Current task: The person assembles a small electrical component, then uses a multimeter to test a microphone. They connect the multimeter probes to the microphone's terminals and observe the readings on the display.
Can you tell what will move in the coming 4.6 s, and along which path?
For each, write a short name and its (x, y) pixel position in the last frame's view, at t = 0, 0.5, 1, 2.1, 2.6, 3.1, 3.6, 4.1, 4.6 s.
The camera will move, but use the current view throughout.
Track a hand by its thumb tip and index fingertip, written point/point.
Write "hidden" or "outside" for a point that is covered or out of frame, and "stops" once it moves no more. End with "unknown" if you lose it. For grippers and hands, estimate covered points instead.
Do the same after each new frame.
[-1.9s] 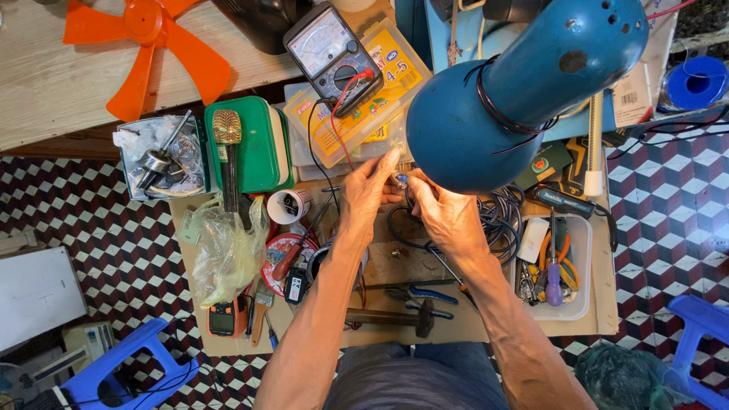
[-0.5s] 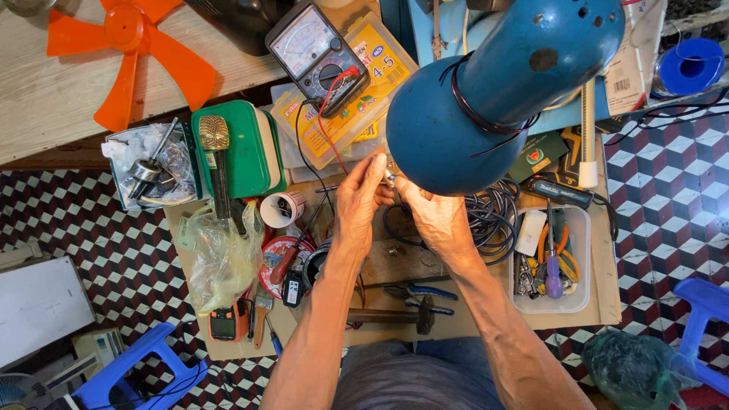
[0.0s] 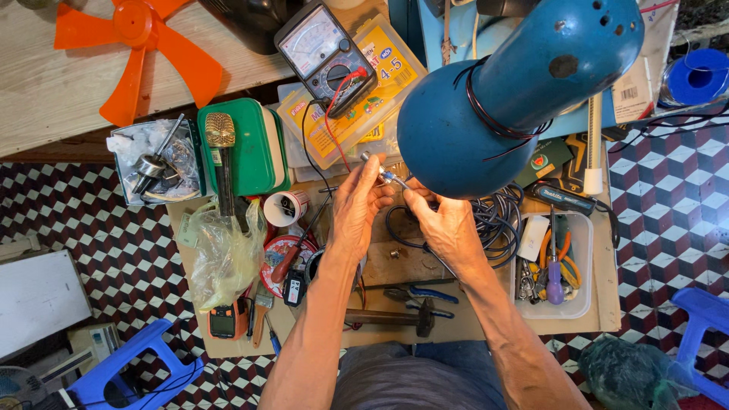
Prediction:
dark blue cable with metal connector: (496, 222) (477, 223) (474, 226) (480, 228) (477, 229) (477, 230) (478, 233) (478, 227) (486, 219)
left hand: (371, 163)/(385, 158) (376, 204)/(382, 197) (371, 199)/(376, 193) (383, 194)/(396, 192) (382, 194)/(397, 195) (381, 196)/(397, 196) (395, 214)/(401, 205) (394, 208)/(409, 206) (412, 204)/(413, 203)
right hand: (407, 192)/(407, 191) (399, 208)/(405, 203) (393, 212)/(397, 204) (403, 204)/(397, 203) (399, 205)/(400, 205) (399, 204)/(399, 204) (399, 215)/(411, 209) (402, 230)/(410, 219) (441, 211)/(437, 207)

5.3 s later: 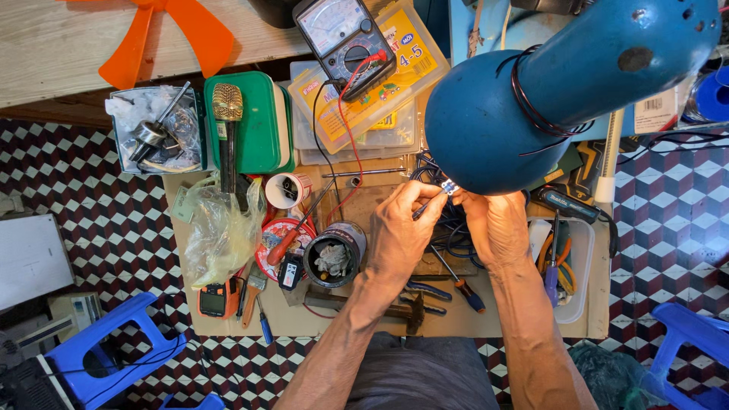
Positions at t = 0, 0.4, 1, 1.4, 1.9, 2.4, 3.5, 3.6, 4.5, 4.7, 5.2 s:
dark blue cable with metal connector: (453, 222) (453, 221) (450, 226) (451, 228) (454, 232) (452, 234) (451, 233) (451, 233) (451, 233) (457, 232) (486, 203)
left hand: (444, 198)/(435, 194) (443, 200)/(436, 196) (440, 205)/(437, 196) (442, 204)/(436, 197) (441, 205)/(441, 190) (440, 203)/(441, 191) (443, 205)/(437, 198) (443, 205)/(438, 198) (443, 207)/(436, 199) (445, 209)/(437, 201) (402, 207)/(401, 203)
right hand: (474, 173)/(467, 170) (481, 179)/(474, 171) (474, 181)/(465, 172) (469, 181)/(463, 176) (467, 180)/(465, 178) (468, 182)/(461, 183) (467, 176)/(462, 176) (467, 177)/(463, 173) (471, 180)/(463, 176) (471, 181)/(463, 172) (652, 285)/(640, 277)

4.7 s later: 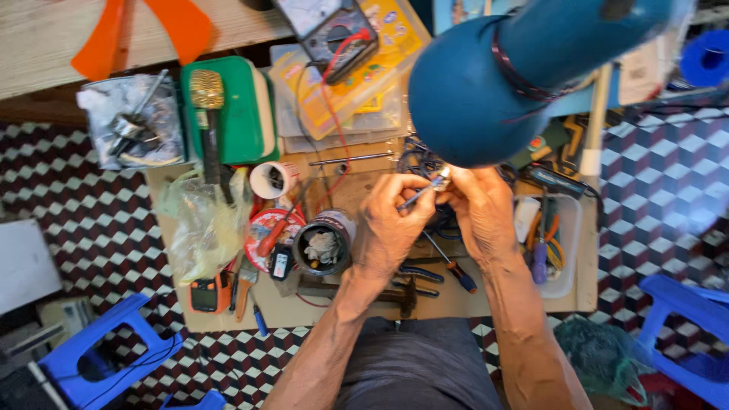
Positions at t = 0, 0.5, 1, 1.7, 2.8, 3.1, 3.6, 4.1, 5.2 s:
dark blue cable with metal connector: (444, 216) (472, 186) (511, 214) (479, 220) (486, 218) (481, 220) (460, 268) (431, 231) (468, 157)
clear plastic tub of tools: (548, 246) (548, 246) (568, 234) (545, 228) (547, 231) (566, 227) stops
left hand: (431, 192)/(423, 185) (388, 193)/(387, 189) (415, 231)/(410, 218) (371, 271)/(363, 251) (399, 262)/(389, 243) (387, 264)/(379, 244) (425, 270)/(428, 247) (382, 262)/(386, 244) (179, 230)/(193, 222)
right hand: (457, 164)/(448, 155) (635, 262)/(624, 255) (563, 252)/(558, 241) (576, 243)/(585, 231) (583, 248)/(579, 247) (560, 238)/(560, 219) (440, 284)/(436, 267) (405, 285)/(404, 259) (458, 168)/(471, 148)

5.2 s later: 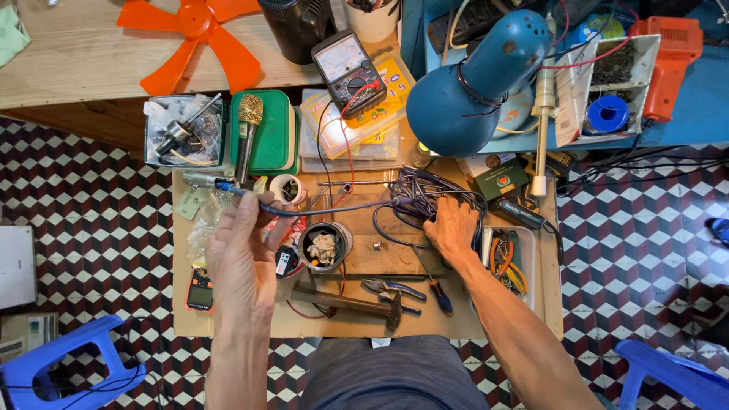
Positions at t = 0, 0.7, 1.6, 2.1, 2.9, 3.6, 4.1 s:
dark blue cable with metal connector: (431, 199) (609, 311) outside outside outside outside (520, 274)
left hand: (244, 199)/(250, 199) (241, 189)/(254, 181) outside/(663, 400) outside outside (677, 351)/(659, 341) (540, 303)/(527, 300)
right hand: (429, 223)/(439, 208) (633, 328)/(642, 322) outside outside (681, 383)/(709, 384) outside (541, 290)/(543, 281)

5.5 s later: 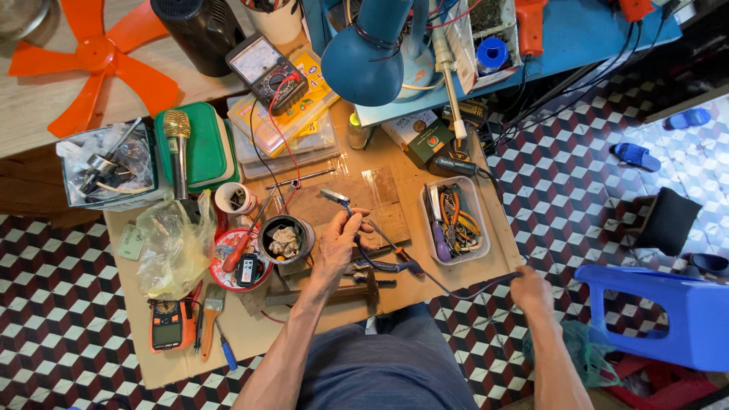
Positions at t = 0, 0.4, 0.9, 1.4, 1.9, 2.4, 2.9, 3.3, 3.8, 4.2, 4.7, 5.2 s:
dark blue cable with metal connector: (399, 266) (399, 268) (394, 265) (384, 261) (448, 298) (458, 290) (446, 256) (440, 247) (433, 246) (435, 245) (408, 227) (364, 241)
purple-handled screwdriver: (439, 236) (439, 236) (443, 239) (450, 235) stops
hammer with wooden handle: (342, 293) (342, 293) (342, 293) (342, 293) (342, 293) (311, 304) (323, 303) (341, 304) stops
left hand: (356, 216)/(366, 212) (357, 223)/(368, 218) (350, 224)/(359, 217) (347, 214)/(355, 210) (420, 257)/(421, 248) (421, 262)/(420, 256) (420, 262)/(422, 253) (412, 256)/(409, 251) (409, 254)/(408, 250) (412, 256)/(413, 253) (387, 252)/(394, 237) (338, 238)/(345, 231)
right hand: (522, 277)/(522, 265) (460, 245)/(465, 237) (440, 240)/(453, 223) (448, 240)/(454, 239) (359, 308)/(353, 295) (370, 319)/(356, 297) (367, 279)/(359, 261) (369, 283)/(364, 267) (364, 282)/(359, 264) (368, 287)/(360, 264) (369, 280)/(363, 264) (354, 264)/(360, 244)

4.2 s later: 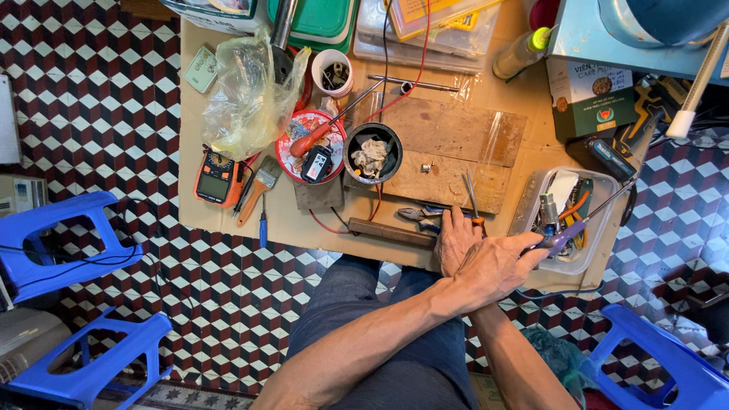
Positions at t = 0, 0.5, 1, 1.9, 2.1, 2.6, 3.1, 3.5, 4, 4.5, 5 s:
dark blue cable with metal connector: (547, 233) (530, 199) (465, 185) (457, 150) (493, 181) stops
yellowish plastic bag: (251, 97) (251, 97) (251, 97) (247, 89) (211, 71) (388, 193) (428, 213) (431, 119) outside outside outside
left hand: (545, 252)/(541, 245) (517, 232)/(532, 218) (458, 181)/(465, 174) (253, 127)/(202, 93) (187, 105)/(183, 92) (390, 223)/(383, 185) (400, 200)/(403, 178) (412, 160)/(410, 123) (342, 112)/(332, 70) (213, 140)/(212, 133) (277, 112)/(268, 92)
right hand: (444, 235)/(448, 209) (449, 230)/(452, 211) (465, 223)/(480, 202) (461, 178)/(476, 157) (480, 169)/(502, 146) (385, 174)/(378, 150) (427, 200)/(413, 185) (439, 109)/(433, 87) outside outside outside

